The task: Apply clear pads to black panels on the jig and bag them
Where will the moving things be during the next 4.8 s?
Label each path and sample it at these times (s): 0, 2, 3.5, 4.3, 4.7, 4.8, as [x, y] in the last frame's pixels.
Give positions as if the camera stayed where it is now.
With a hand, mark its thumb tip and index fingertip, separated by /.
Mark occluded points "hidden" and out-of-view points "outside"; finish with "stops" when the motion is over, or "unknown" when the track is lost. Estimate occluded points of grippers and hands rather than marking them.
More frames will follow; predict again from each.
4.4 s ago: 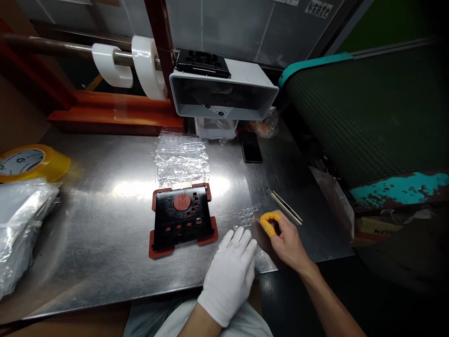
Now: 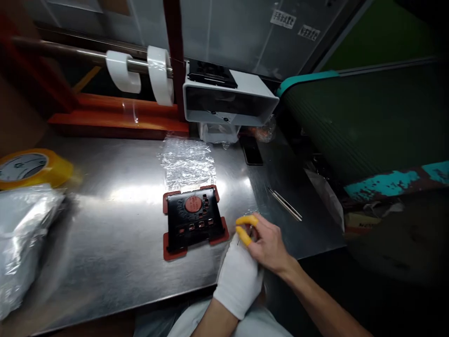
small metal blade: hidden hidden [236, 169] [124, 115] [133, 122] [139, 125]
right hand: [241, 230]/[237, 224] [185, 234]/[181, 226] [246, 175]/[240, 167] [133, 118]/[131, 115] [143, 123]/[146, 125] [151, 127]/[152, 127]

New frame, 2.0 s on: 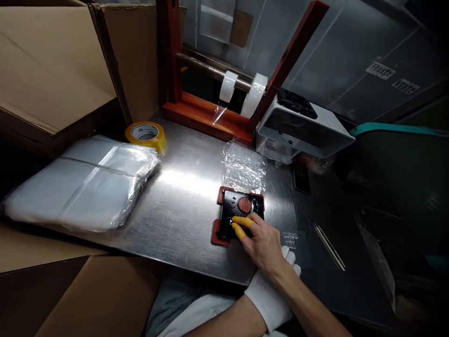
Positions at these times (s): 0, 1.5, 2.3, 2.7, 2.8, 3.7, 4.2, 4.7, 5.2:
clear film strip: hidden hidden [219, 114] [218, 113] [217, 114] [283, 222] [250, 226] [246, 223] [246, 225]
small metal blade: hidden [289, 189] [217, 117] [219, 123] [223, 126] hidden hidden hidden hidden
right hand: [238, 226]/[234, 219] [299, 197]/[293, 188] [223, 120]/[220, 117] [226, 126]/[225, 127] [232, 130]/[230, 131] [300, 222]/[289, 218] [270, 227]/[269, 221] [262, 226]/[263, 220] [263, 225]/[266, 226]

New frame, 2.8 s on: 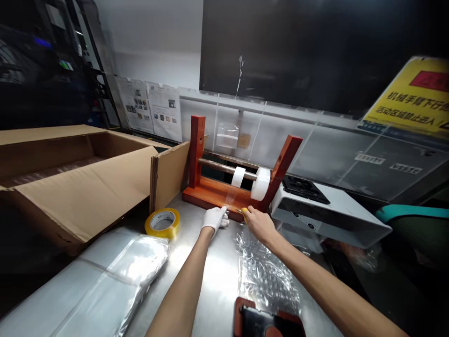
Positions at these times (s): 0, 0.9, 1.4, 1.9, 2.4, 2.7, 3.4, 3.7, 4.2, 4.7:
clear film strip: [230, 198] outside outside outside outside outside outside outside outside outside
left hand: [228, 204]/[228, 210] outside outside outside outside outside outside outside outside unknown
right hand: [246, 214]/[243, 213] outside outside outside outside outside outside outside outside outside

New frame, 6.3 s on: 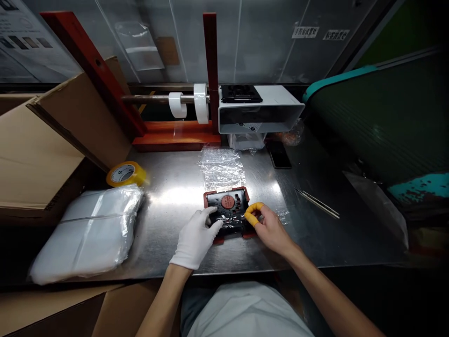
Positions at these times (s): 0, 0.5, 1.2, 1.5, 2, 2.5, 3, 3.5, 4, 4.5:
black plastic panel: [227, 212] [227, 212] [227, 212] [227, 212] [227, 212] [227, 212] [227, 212] [227, 212] [231, 210] [242, 251]
left hand: [219, 221]/[215, 210] [216, 220]/[214, 227] [218, 215]/[214, 215] [207, 220]/[203, 220] [219, 254]/[226, 232] [222, 219]/[210, 222] [224, 221]/[210, 223] [228, 219]/[219, 216] [221, 205]/[222, 211] [241, 223]/[227, 240]
right hand: [249, 215]/[247, 216] [253, 216]/[252, 217] [250, 212]/[248, 207] [258, 215]/[256, 206] [251, 246]/[241, 225] [242, 215]/[251, 214] [241, 216]/[251, 213] [236, 218]/[249, 213] [242, 217]/[244, 209] [246, 248]/[234, 237]

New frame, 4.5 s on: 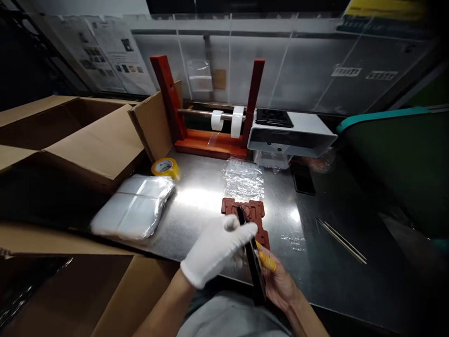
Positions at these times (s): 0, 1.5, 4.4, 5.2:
black plastic panel: [251, 255] [266, 238] [230, 278] [236, 303]
clear plastic bag: hidden hidden [235, 225] [241, 237]
left hand: [256, 225]/[241, 237] [243, 194]/[245, 197] unknown
right hand: [255, 255]/[245, 243] [263, 255]/[261, 245] [231, 243]/[231, 247] [249, 231]/[249, 235]

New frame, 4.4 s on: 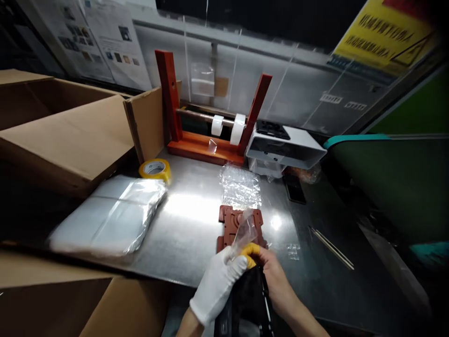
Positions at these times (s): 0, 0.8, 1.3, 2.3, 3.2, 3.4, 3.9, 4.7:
black plastic panel: [244, 300] [252, 330] outside outside outside outside outside [222, 283]
clear plastic bag: [244, 236] [249, 249] [250, 252] [231, 290] [253, 335] [244, 309] [209, 290] [221, 259]
right hand: [242, 257]/[240, 261] [260, 242]/[257, 247] [265, 246]/[269, 244] [258, 331]/[257, 325] outside outside [238, 335]/[221, 319] [228, 303]/[212, 335]

